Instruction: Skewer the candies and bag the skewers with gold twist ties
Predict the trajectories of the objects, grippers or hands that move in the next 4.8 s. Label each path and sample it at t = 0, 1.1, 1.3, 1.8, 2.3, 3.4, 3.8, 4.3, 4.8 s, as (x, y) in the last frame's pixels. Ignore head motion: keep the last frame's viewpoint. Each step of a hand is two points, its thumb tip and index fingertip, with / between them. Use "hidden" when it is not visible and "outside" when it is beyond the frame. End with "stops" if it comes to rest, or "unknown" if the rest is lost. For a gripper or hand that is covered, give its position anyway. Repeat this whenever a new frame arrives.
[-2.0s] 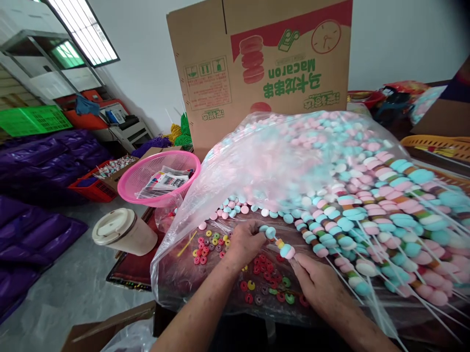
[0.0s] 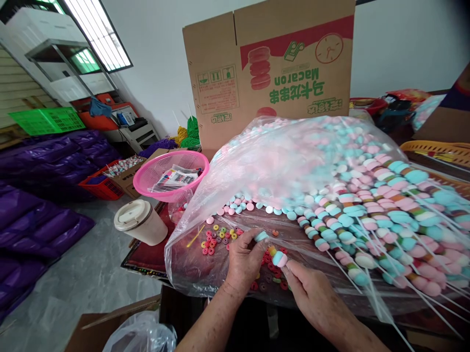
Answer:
pastel candy skewer: (277, 256) (278, 239) (267, 249) (272, 256) (288, 246) (283, 255) (282, 256) (285, 248) (287, 249)
blue marshmallow candy: (260, 236) (267, 226) (260, 236) (269, 237) (278, 237) (272, 246) (270, 247) (275, 238) (277, 240)
green ring candy: hidden hidden hidden hidden hidden hidden (261, 242) (270, 234) (272, 235)
left hand: (267, 241)/(265, 232) (259, 236)/(259, 223) (256, 230)/(260, 230) (266, 242)/(268, 245) (241, 241)/(242, 237) (256, 243)/(259, 239) (258, 245)/(260, 244) (235, 237)/(239, 232) (259, 265)/(265, 264)
right hand: (284, 266)/(291, 287) (285, 254)/(284, 269) (279, 262)/(275, 277) (281, 271)/(269, 269) (293, 257)/(300, 274) (296, 266)/(299, 281) (292, 269)/(295, 280) (293, 261)/(301, 280) (294, 261)/(306, 283)

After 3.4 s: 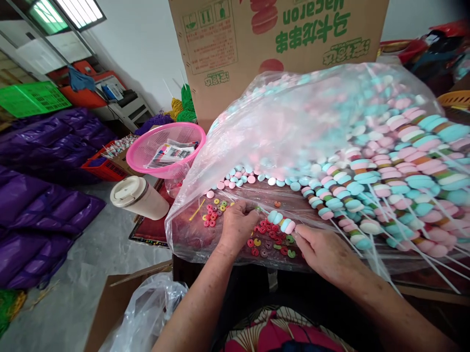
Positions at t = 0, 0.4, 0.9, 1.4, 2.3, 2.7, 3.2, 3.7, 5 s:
pastel candy skewer: (284, 224) (283, 225) (287, 217) (288, 218) (281, 221) (281, 221) (283, 221) (278, 225) (272, 234)
blue marshmallow candy: (273, 216) (271, 217) (276, 208) (278, 210) (270, 212) (270, 212) (272, 212) (267, 217) (260, 226)
green ring candy: hidden (261, 212) (271, 205) (273, 205) (265, 207) (265, 208) (266, 207) (262, 214) (254, 223)
left hand: (257, 214)/(260, 210) (258, 216)/(261, 214) (235, 209)/(239, 204) (259, 234)/(266, 232) (247, 225)/(248, 219) (271, 239)/(276, 236) (239, 206)/(243, 207) (234, 219)/(237, 218) (248, 224)/(250, 217)
right hand: (296, 234)/(299, 247) (292, 236)/(294, 246) (294, 229)/(302, 246) (295, 229)/(306, 249) (288, 232)/(301, 250) (289, 231)/(299, 249) (291, 231)/(302, 249) (285, 234)/(295, 250) (285, 243)/(284, 255)

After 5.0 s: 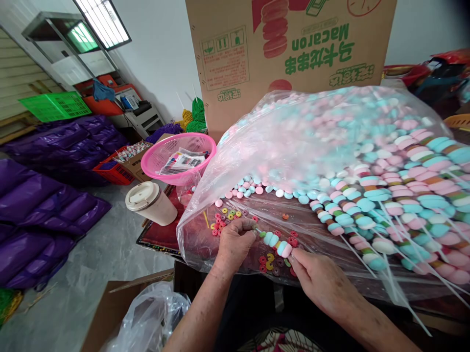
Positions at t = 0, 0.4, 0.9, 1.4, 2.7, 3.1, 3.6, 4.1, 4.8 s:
green ring candy: (262, 235) (263, 233) (266, 231) (268, 232) (265, 234) (267, 227) (264, 226) (252, 222) (255, 231)
left hand: (257, 235)/(258, 227) (256, 233)/(260, 227) (259, 236)/(268, 230) (262, 239)/(273, 232) (262, 243)/(270, 235) (265, 232)/(270, 225) (262, 228)/(254, 215) (252, 221)/(247, 221) (252, 221)/(249, 221)

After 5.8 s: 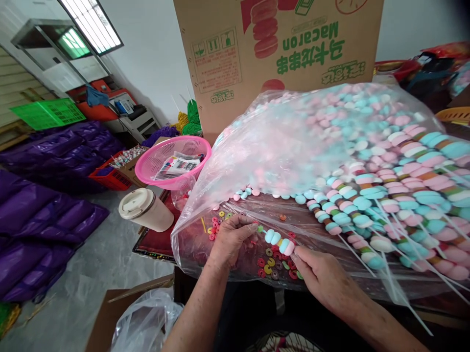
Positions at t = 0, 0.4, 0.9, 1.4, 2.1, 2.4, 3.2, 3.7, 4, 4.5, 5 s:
pastel candy skewer: (283, 244) (282, 241) (283, 233) (285, 231) (278, 236) (282, 228) (281, 232) (282, 240) (281, 240) (275, 243) (269, 243)
blue marshmallow candy: (269, 236) (272, 235) (272, 224) (274, 222) (267, 226) (272, 219) (271, 224) (271, 231) (271, 232) (267, 236) (262, 239)
green ring candy: (261, 229) (264, 225) (269, 221) (270, 218) (264, 224) (268, 217) (267, 221) (268, 228) (267, 228) hidden hidden
red ring candy: (255, 228) (260, 223) (267, 218) (268, 216) (261, 221) (266, 215) (264, 219) (266, 224) hidden hidden hidden
pink marshmallow candy: hidden hidden hidden (239, 197) (258, 217) (262, 211) (260, 216) (264, 221) (264, 223) (259, 227) hidden
pale blue marshmallow candy: hidden hidden hidden hidden hidden hidden (255, 210) (260, 218) (261, 220) hidden hidden
left hand: (260, 225)/(255, 224) (266, 235)/(274, 234) (236, 199)/(239, 200) (245, 195)/(243, 198) (258, 222)/(263, 216) (257, 211)/(260, 202) (260, 213)/(263, 210) (259, 225)/(260, 216) (259, 223)/(260, 221) (258, 216)/(259, 224) (261, 222)/(257, 231)
right hand: (292, 253)/(296, 269) (289, 250)/(291, 267) (289, 242)/(296, 260) (293, 241)/(300, 261) (286, 243)/(286, 260) (289, 236)/(288, 251) (292, 241)/(294, 260) (294, 253)/(291, 268) (291, 249)/(289, 265) (286, 258)/(278, 265) (281, 257)/(271, 257)

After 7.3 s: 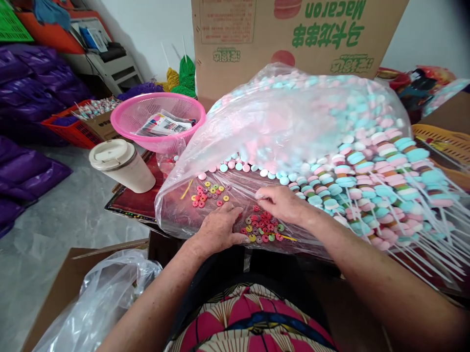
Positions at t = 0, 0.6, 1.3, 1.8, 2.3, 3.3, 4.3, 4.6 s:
handful of colorful ring candies: (263, 227) (263, 227) (266, 228) (269, 229) (270, 222) (236, 218) (238, 206) (223, 211)
left hand: (247, 241)/(245, 216) (231, 233)/(230, 215) (215, 230)/(215, 218) (270, 249)/(259, 215) (265, 232)/(268, 218) (237, 210)/(234, 208) (232, 189)/(240, 193) (225, 194)/(229, 197)
right hand: (264, 200)/(262, 204) (307, 224)/(309, 232) (237, 225)/(238, 229) (271, 233)/(262, 210) (270, 230)/(261, 219) (224, 194)/(227, 195) (244, 191)/(245, 198) (248, 223)/(245, 215)

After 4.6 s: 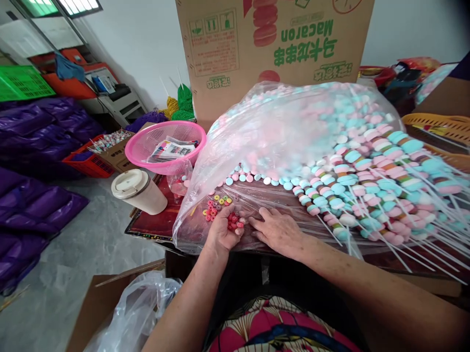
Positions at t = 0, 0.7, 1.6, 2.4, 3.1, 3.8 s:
handful of colorful ring candies: (234, 222) (257, 222) (253, 224) (258, 220) (262, 227) (260, 220)
left hand: (234, 205)/(237, 208) (256, 194)/(264, 204) (255, 208)/(262, 214) (259, 204)/(265, 209) (265, 209)/(270, 215) (261, 204)/(265, 208)
right hand: (259, 231)/(255, 223) (262, 201)/(260, 202) (310, 230)/(305, 233) (288, 243)/(298, 233) (316, 235)/(308, 235) (319, 248)/(312, 253)

